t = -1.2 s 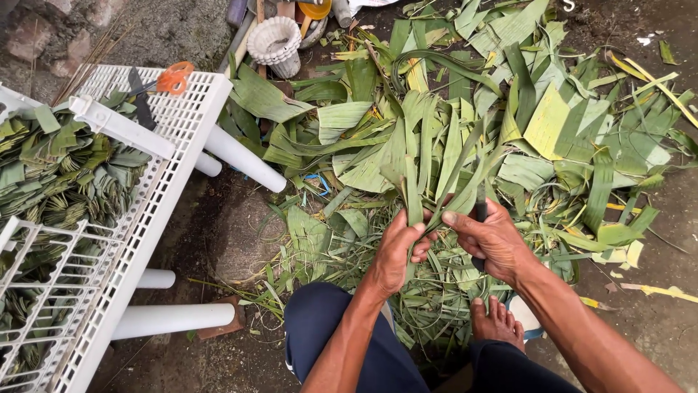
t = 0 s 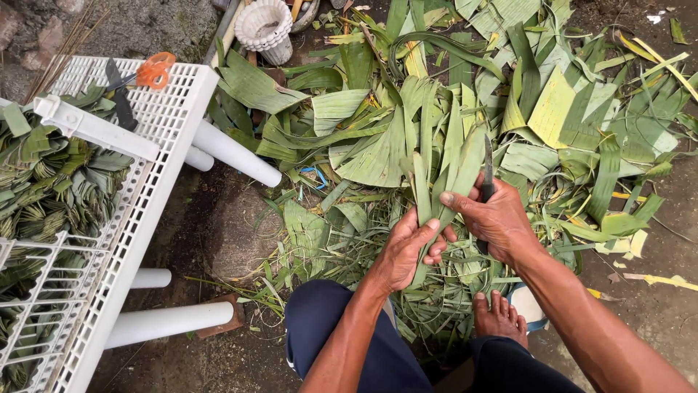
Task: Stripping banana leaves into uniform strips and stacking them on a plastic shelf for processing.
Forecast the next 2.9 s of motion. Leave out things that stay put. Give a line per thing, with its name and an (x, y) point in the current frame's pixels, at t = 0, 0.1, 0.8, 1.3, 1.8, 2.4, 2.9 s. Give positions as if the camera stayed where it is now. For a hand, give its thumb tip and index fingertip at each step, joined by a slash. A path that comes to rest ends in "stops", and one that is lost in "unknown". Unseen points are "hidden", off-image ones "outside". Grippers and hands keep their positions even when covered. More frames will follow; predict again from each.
bunch of banana leaf strips: (438, 199) (438, 197) (426, 200) (424, 196) (435, 202) (437, 203) (435, 196)
black-handled knife: (487, 190) (489, 189) (499, 202) (490, 203) (489, 202) (479, 204) (482, 198)
left hand: (436, 223)/(447, 207) (436, 221)/(446, 204) (421, 208)/(432, 202) (427, 212)/(437, 202) (418, 203)/(442, 205) (428, 214)/(443, 215) (436, 215)/(449, 217)
right hand: (449, 198)/(458, 189) (450, 197)/(460, 191) (459, 205)/(468, 200) (448, 205)/(458, 206) (449, 209)/(455, 205) (441, 208)/(451, 202) (444, 203)/(454, 197)

